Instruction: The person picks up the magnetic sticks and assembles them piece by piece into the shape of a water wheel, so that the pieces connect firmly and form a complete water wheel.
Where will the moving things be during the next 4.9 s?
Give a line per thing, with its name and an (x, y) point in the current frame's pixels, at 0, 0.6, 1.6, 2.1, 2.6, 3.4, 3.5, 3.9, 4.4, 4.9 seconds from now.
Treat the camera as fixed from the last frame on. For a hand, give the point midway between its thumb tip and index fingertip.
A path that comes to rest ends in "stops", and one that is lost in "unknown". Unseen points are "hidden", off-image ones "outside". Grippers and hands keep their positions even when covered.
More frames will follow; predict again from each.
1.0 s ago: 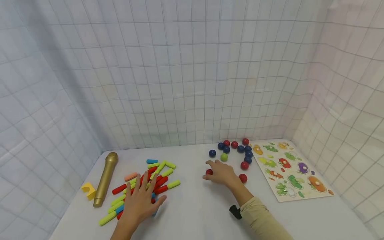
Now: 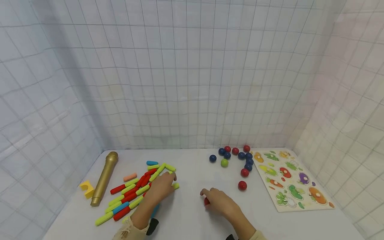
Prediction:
red magnetic ball: (206, 201) (206, 200) (199, 207) (196, 210) (206, 203) (203, 203) (203, 203) (198, 209) (195, 211) (198, 208)
lime green magnetic stick: (176, 186) (177, 187) (188, 213) (190, 215) (204, 217) (207, 219) (206, 219) (203, 224) (199, 227) (203, 224)
light blue magnetic stick: (155, 211) (155, 211) (155, 211) (155, 211) (154, 209) (161, 207) (166, 206) (182, 214) (187, 217) (189, 218)
left hand: (169, 185) (169, 188) (183, 216) (184, 219) (151, 209) (157, 212) (160, 211) (175, 218) (181, 221) (153, 207)
right hand: (197, 202) (197, 204) (191, 208) (189, 212) (198, 205) (193, 204) (193, 205) (189, 210) (186, 212) (189, 209)

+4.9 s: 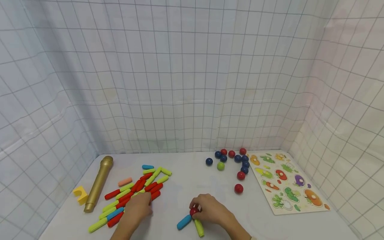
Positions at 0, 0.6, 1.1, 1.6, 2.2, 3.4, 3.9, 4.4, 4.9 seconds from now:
red magnetic ball: (194, 212) (200, 205) (201, 206) (199, 206) (193, 212) (194, 211) (200, 205) (196, 209) (191, 214)
lime green magnetic stick: (199, 228) (208, 218) (208, 220) (207, 221) (205, 224) hidden hidden hidden hidden
light blue magnetic stick: (184, 222) (192, 216) (192, 217) (191, 220) (189, 227) (193, 227) (202, 220) (200, 224) (198, 230)
red magnetic stick: (143, 211) (145, 210) (151, 211) (154, 210) (173, 211) (183, 217) (189, 213) (187, 220) (183, 227)
lime green magnetic stick: (126, 225) (126, 225) (126, 225) (126, 225) (126, 225) hidden hidden hidden (176, 216)
left hand: (149, 212) (140, 209) (145, 213) (150, 212) (168, 215) (161, 220) (144, 219) unknown
right hand: (185, 213) (191, 206) (190, 206) (189, 206) (184, 213) (185, 211) (191, 206) (187, 210) (183, 215)

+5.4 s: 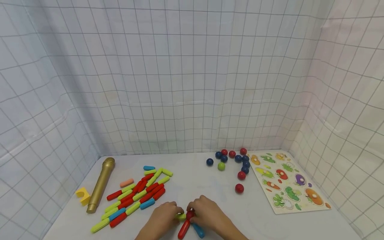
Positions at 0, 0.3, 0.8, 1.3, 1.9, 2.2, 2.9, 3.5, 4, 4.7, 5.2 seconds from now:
light blue magnetic stick: (199, 230) (200, 231) (206, 224) (207, 222) hidden hidden hidden (197, 211) stops
red magnetic stick: (184, 229) (184, 231) (192, 227) (194, 227) (196, 228) (195, 229) (195, 230) (204, 226) (205, 226) hidden hidden
lime green magnetic stick: (181, 217) (181, 217) (183, 218) (184, 219) (184, 222) (184, 227) (184, 229) (194, 230) stops
light blue magnetic stick: (148, 203) (148, 203) (151, 202) (150, 203) (156, 205) (168, 208) (180, 218) (182, 227) stops
red magnetic stick: (159, 194) (159, 194) (159, 194) (159, 194) (159, 194) (159, 194) (159, 194) (159, 194) (163, 200) (170, 209) (180, 215)
left hand: (175, 219) (175, 219) (148, 207) (145, 204) (151, 207) (162, 210) (174, 220) (165, 205) (156, 208) (164, 210) (172, 216)

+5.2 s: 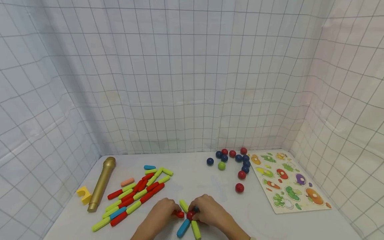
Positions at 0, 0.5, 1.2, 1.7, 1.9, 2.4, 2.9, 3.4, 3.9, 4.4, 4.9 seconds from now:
lime green magnetic stick: (184, 205) (183, 204) (178, 198) (182, 198) (182, 198) (187, 200) (195, 203) (194, 204) (197, 206) (195, 209) (193, 216)
light blue magnetic stick: (196, 209) (195, 208) (195, 203) (197, 206) (198, 206) (198, 212) (195, 219) (194, 220) (194, 223) (190, 222) (184, 227)
red magnetic stick: hidden (200, 220) (195, 218) (195, 221) (195, 220) (189, 226) (182, 228) (180, 232) (178, 234) hidden hidden
lime green magnetic stick: (196, 229) (191, 228) (186, 228) (184, 230) (184, 229) hidden hidden hidden hidden hidden hidden
light blue magnetic stick: (183, 228) (180, 225) hidden hidden hidden hidden hidden (169, 204) (173, 202) (176, 199) (180, 196)
red magnetic stick: (179, 214) (180, 214) hidden hidden hidden hidden (183, 195) (181, 197) (185, 197) (187, 196) (190, 201)
red magnetic ball: (239, 188) (239, 188) (227, 190) (207, 198) (206, 200) (208, 212) (206, 226) (205, 227) (204, 232) (198, 234) (184, 239)
red magnetic ball: (242, 175) (242, 175) (242, 175) (242, 175) (242, 175) (242, 177) (242, 178) (217, 191) (208, 200) (206, 205) (204, 219)
left hand: (172, 215) (172, 215) (185, 215) (185, 216) (185, 216) (183, 217) (185, 213) (185, 217) (186, 217) (182, 211) (181, 215)
right hand: (184, 215) (187, 209) (217, 193) (197, 201) (197, 203) (223, 178) (233, 180) (209, 193) (199, 202) (197, 208) (196, 202)

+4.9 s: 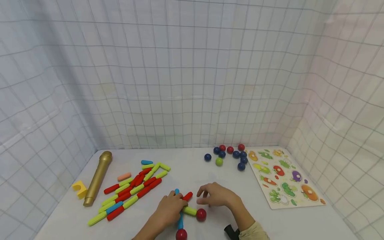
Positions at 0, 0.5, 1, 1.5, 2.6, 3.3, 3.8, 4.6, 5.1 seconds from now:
lime green magnetic stick: (190, 211) (190, 217) (190, 218) (190, 218) (183, 222) (182, 224) (183, 225) (182, 226) hidden
lime green magnetic stick: hidden (170, 196) (172, 196) (172, 196) (176, 194) (181, 193) (185, 194) stops
light blue magnetic stick: (177, 192) (185, 194) (186, 195) (186, 194) (187, 198) (192, 200) (195, 202) (195, 203) (194, 207)
red magnetic stick: (188, 197) (193, 203) (194, 203) (195, 203) (191, 211) (192, 214) (194, 216) (193, 216) (190, 216)
red magnetic ball: (181, 235) (175, 236) (175, 236) (176, 234) (165, 235) hidden hidden hidden hidden
red magnetic ball: (201, 215) (199, 227) (199, 228) (200, 228) (186, 234) (183, 235) (182, 235) (180, 235) (173, 234)
lime green magnetic ball: (219, 161) (217, 161) (213, 176) (204, 199) (202, 213) (203, 219) (204, 223) (203, 223) (198, 227)
dark blue magnetic ball: (241, 166) (241, 166) (241, 166) (241, 166) (241, 166) (235, 168) (220, 182) (205, 198) (205, 206)
right hand: (193, 197) (210, 160) (205, 177) (195, 200) unknown

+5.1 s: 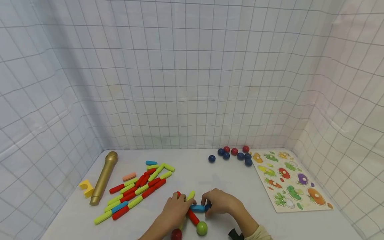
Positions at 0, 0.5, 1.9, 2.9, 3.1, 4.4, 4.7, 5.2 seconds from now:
red magnetic stick: (178, 194) (180, 195) (185, 195) (188, 197) (191, 198) (195, 200) stops
lime green magnetic stick: (191, 196) (192, 199) (197, 200) (198, 206) (198, 210) (195, 216) stops
light blue magnetic stick: (197, 209) (197, 212) (199, 215) (196, 220) (193, 223) (184, 228) (182, 223) (182, 223)
red magnetic stick: (193, 217) (191, 221) (192, 223) (187, 226) (182, 228) hidden (173, 219) (174, 219)
red magnetic ball: hidden (158, 217) (161, 215) hidden hidden (170, 191) hidden hidden
red magnetic ball: (176, 235) (171, 235) (172, 235) (160, 208) (162, 203) (160, 207) hidden hidden
lime green magnetic ball: (202, 228) (197, 234) (197, 236) (187, 239) (179, 239) hidden (163, 231) (163, 231)
dark blue magnetic ball: (208, 207) (208, 215) (210, 220) (206, 229) (199, 235) (182, 239) stops
dark blue magnetic ball: (212, 159) (212, 159) (205, 191) (208, 201) (209, 208) (205, 222) stops
dark blue magnetic ball: (248, 162) (248, 162) (248, 162) (248, 162) (244, 165) (209, 190) (202, 195) (202, 194)
left hand: (185, 210) (184, 212) (187, 214) (186, 210) (186, 210) (185, 215) (179, 202) (172, 201)
right hand: (198, 211) (203, 186) (196, 195) (213, 185) (235, 160) (201, 192) (194, 198) (194, 197)

